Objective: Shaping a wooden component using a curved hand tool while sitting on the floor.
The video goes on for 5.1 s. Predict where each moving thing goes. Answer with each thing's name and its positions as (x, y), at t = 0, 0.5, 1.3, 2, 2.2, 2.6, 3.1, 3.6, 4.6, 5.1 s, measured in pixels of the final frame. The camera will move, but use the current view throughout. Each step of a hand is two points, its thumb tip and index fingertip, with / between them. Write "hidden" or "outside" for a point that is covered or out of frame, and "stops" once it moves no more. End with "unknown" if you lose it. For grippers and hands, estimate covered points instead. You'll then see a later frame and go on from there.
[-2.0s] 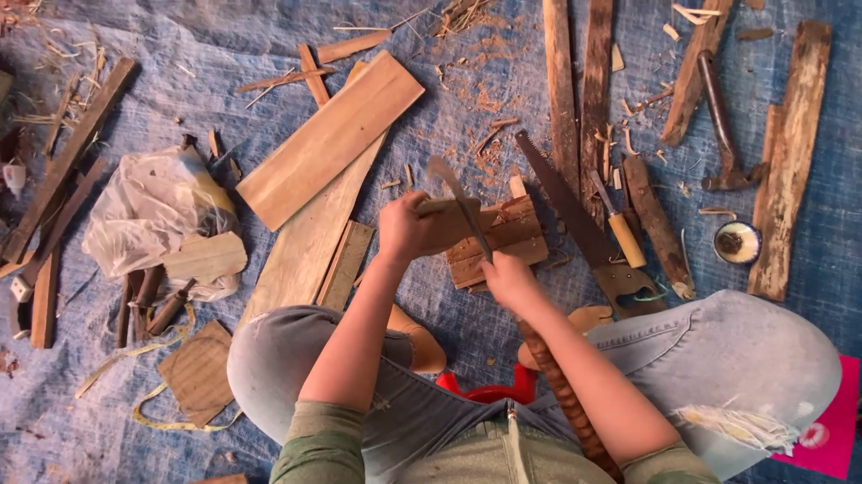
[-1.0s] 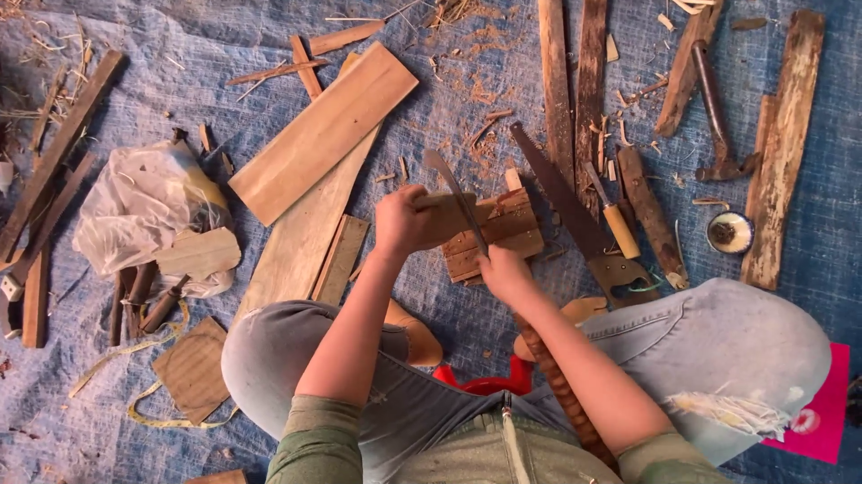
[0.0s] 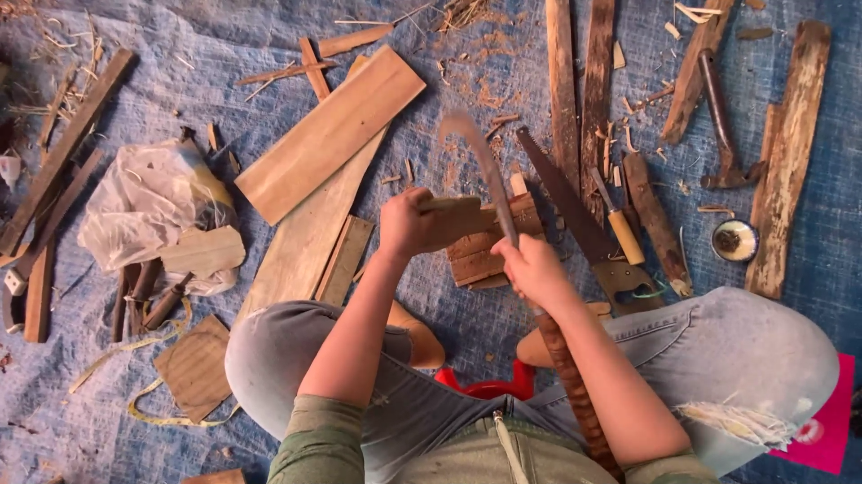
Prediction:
curved billhook with long wooden handle: (533, 298) (520, 304) (520, 303) (522, 302) (537, 291) (527, 301) (532, 298) (664, 248) (614, 259) (595, 282)
flat paddle-shaped wooden piece: (451, 221) (445, 218) (445, 218) (446, 218) (450, 218) (448, 217) (449, 218) (516, 218) (552, 236) (491, 223)
left hand: (431, 211)/(431, 208) (430, 207)/(430, 198) (432, 220)/(429, 208) (432, 220)/(426, 207) (432, 219)/(424, 207) (431, 216)/(425, 203) (432, 217)/(424, 208) (472, 219)/(462, 209) (546, 288)/(535, 201) (471, 232)/(472, 216)
right hand: (503, 245)/(497, 259) (491, 258)/(493, 266) (487, 254)/(481, 263) (493, 253)/(487, 263) (509, 239)/(502, 250) (497, 248)/(489, 259) (503, 246)/(497, 256) (650, 174)/(642, 199) (573, 216)/(585, 196) (573, 213)/(563, 209)

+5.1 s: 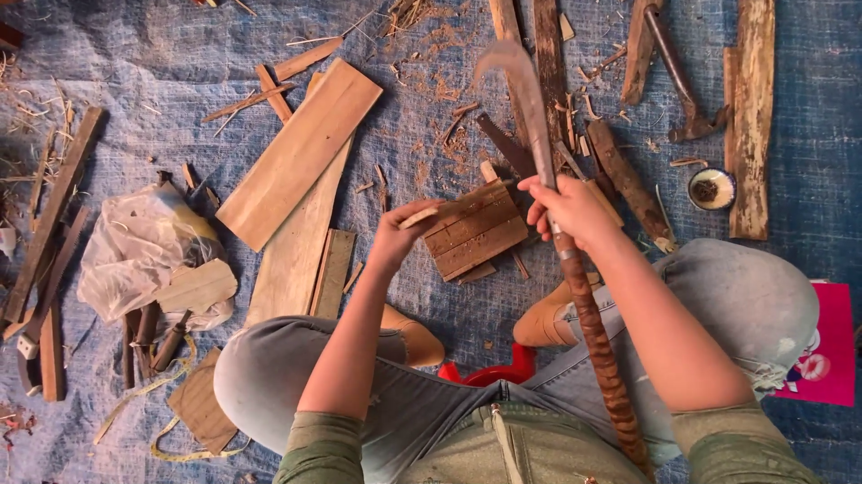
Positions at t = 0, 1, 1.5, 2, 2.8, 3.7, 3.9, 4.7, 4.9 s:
curved billhook with long wooden handle: (567, 251) (530, 317) (527, 306) (525, 297) (526, 279) (532, 276) (513, 294) (533, 276) (517, 294)
flat paddle-shaped wooden piece: (458, 210) (436, 223) (434, 219) (428, 217) stops
left hand: (440, 221)/(438, 206) (379, 266)/(401, 242) (394, 242)/(401, 231) (399, 232)/(400, 220) (392, 226)/(393, 214) (391, 228)/(389, 218) (391, 230)/(387, 219) (390, 222)/(393, 212) (394, 224)/(394, 212)
right hand: (534, 186)/(526, 185) (498, 268)/(499, 279) (493, 256)/(501, 269) (491, 252)/(492, 262) (493, 233)/(489, 240) (501, 223)/(492, 231) (479, 244)/(486, 256) (499, 231)/(491, 238) (482, 246)/(482, 259)

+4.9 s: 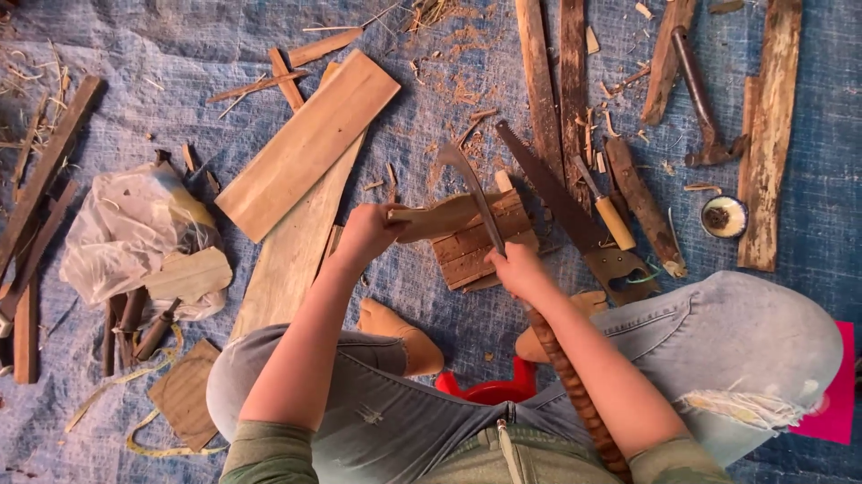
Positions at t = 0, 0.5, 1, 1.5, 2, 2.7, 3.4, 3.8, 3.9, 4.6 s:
curved billhook with long wooden handle: (527, 304) (530, 301) (538, 292) (554, 289) (553, 292) (597, 293) (644, 255) (616, 258) (597, 262) (581, 293)
flat paddle-shaped wooden piece: (440, 218) (442, 217) (441, 214) (443, 215) (444, 217) (464, 202) (532, 205) (520, 202) (511, 212) (448, 212)
left hand: (405, 224)/(406, 211) (408, 226)/(408, 212) (408, 226)/(407, 211) (407, 226)/(407, 212) (405, 225)/(407, 211) (414, 237)/(435, 225) (467, 277)/(482, 268) (475, 260)/(473, 178) (480, 244)/(470, 159) (432, 212)/(408, 210)
right hand: (495, 253)/(493, 266) (499, 251)/(501, 266) (501, 240)/(502, 256) (521, 238)/(510, 242) (523, 240)/(512, 245) (566, 231)/(552, 232) (611, 186)/(619, 191) (568, 200)/(585, 194) (546, 210)/(561, 199) (555, 227)/(544, 219)

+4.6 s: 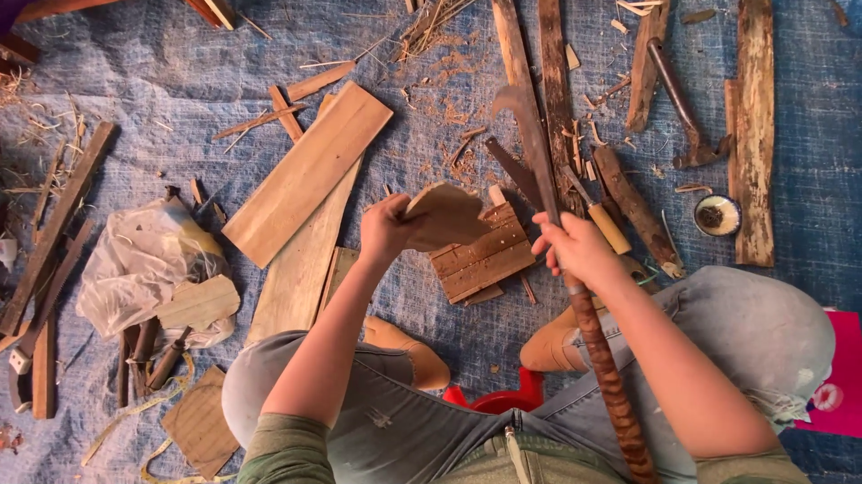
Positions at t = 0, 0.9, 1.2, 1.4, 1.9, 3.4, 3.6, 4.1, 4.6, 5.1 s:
curved billhook with long wooden handle: (576, 288) (533, 312) (526, 318) (530, 313) (531, 312) (525, 308) (521, 312) (530, 325) (527, 323) (527, 318)
flat paddle-shaped wooden piece: (446, 219) (435, 228) stops
left hand: (431, 220)/(408, 219) (416, 238)/(405, 228) (414, 242)/(404, 233) (414, 242)/(404, 232) (414, 242)/(405, 233) (415, 251)/(408, 240) stops
right hand: (546, 225)/(536, 220) (513, 256)/(501, 275) (501, 263)/(494, 284) (505, 257)/(496, 277) (509, 257)/(499, 277) (506, 256)/(494, 278) (496, 263)/(491, 281) (496, 287)/(499, 284) (491, 290)/(488, 285) (493, 287)/(490, 281)

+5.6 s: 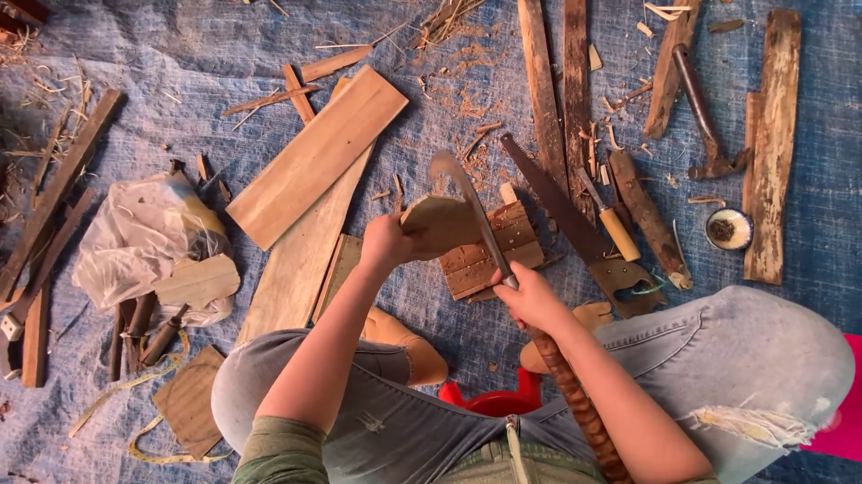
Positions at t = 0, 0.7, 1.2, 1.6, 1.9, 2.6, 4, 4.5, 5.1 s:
curved billhook with long wooden handle: (531, 320) (539, 316) (545, 308) (523, 328) (524, 331) (533, 320) (532, 314) (527, 311) (518, 327)

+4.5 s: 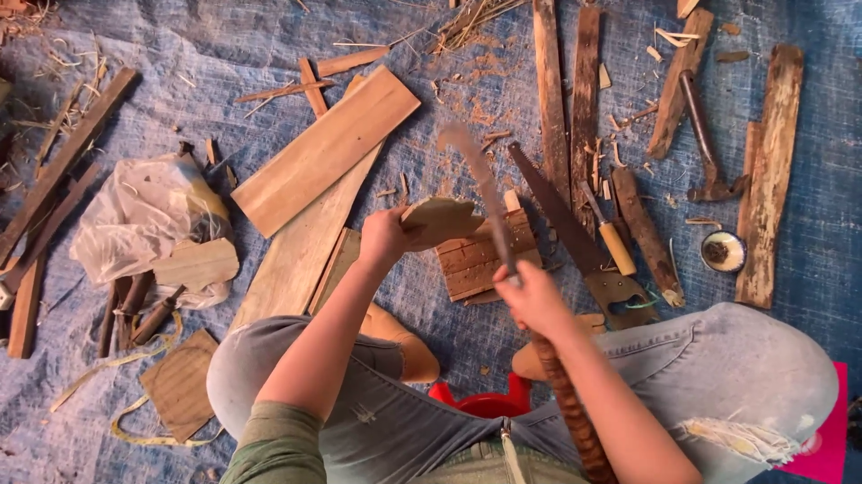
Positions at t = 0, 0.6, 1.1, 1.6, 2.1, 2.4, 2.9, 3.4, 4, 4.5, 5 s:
curved billhook with long wooden handle: (531, 317) (520, 333) (532, 326) (537, 322) (524, 326) (529, 329) (525, 326) (522, 334) (525, 338) (536, 323) (526, 329)

